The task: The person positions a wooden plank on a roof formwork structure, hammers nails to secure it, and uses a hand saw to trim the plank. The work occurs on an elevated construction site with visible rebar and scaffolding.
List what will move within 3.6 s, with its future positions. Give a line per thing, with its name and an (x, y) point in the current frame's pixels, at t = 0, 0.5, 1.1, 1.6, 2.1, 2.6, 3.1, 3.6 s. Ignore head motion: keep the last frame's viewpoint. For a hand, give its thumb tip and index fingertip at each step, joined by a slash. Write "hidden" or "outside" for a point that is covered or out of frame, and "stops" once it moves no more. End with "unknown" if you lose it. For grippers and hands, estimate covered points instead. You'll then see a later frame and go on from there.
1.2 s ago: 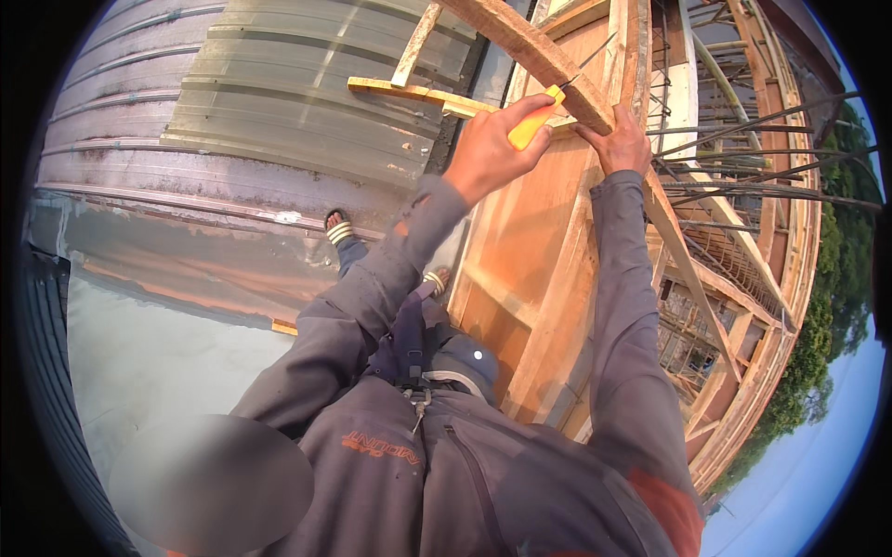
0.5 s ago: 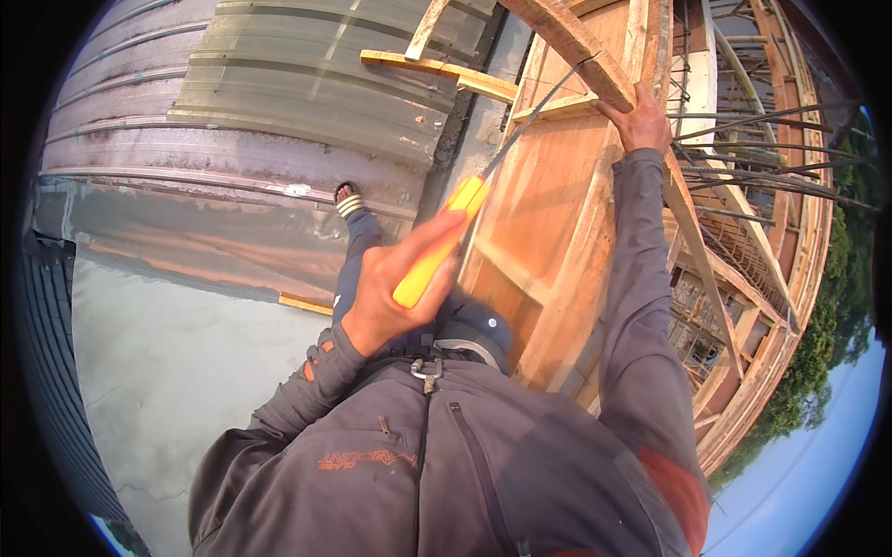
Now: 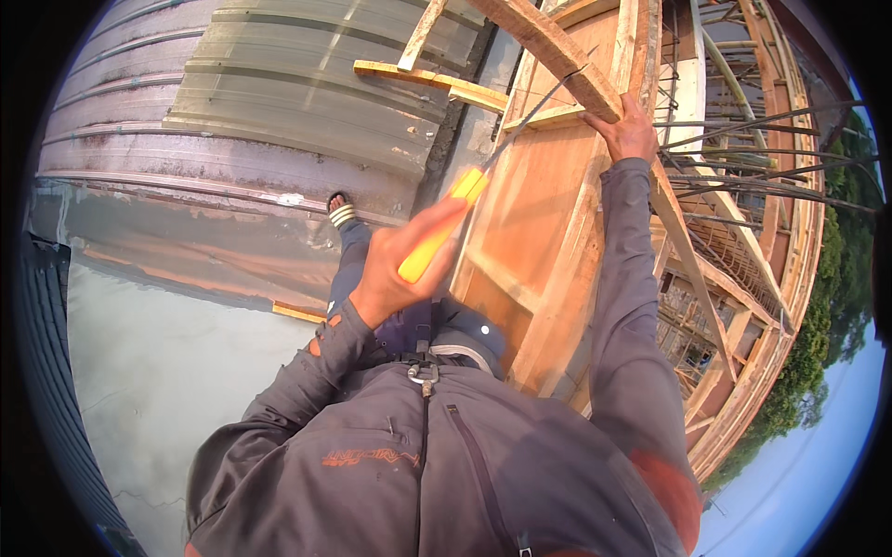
yellow-handled hand saw: (471, 187) (486, 158) (557, 78) (560, 81) (552, 90) (557, 104) (550, 96) (556, 105)
long wooden plank: (596, 95) (597, 94) (602, 84) (606, 76) (603, 81) (606, 84) (577, 67) (602, 89)
left hand: (454, 240)/(463, 199) (473, 212)/(485, 173) (553, 108)/(558, 79) (560, 112)/(565, 81) (552, 126)/(558, 95) (562, 148)/(568, 112) (547, 135)/(551, 102) (556, 140)/(564, 102)
right hand: (579, 114)/(617, 107) (581, 117)/(617, 104) (582, 105)/(623, 95) (588, 98)/(628, 80) (590, 108)/(627, 97) (607, 112)/(637, 107) (587, 91)/(616, 63) outside

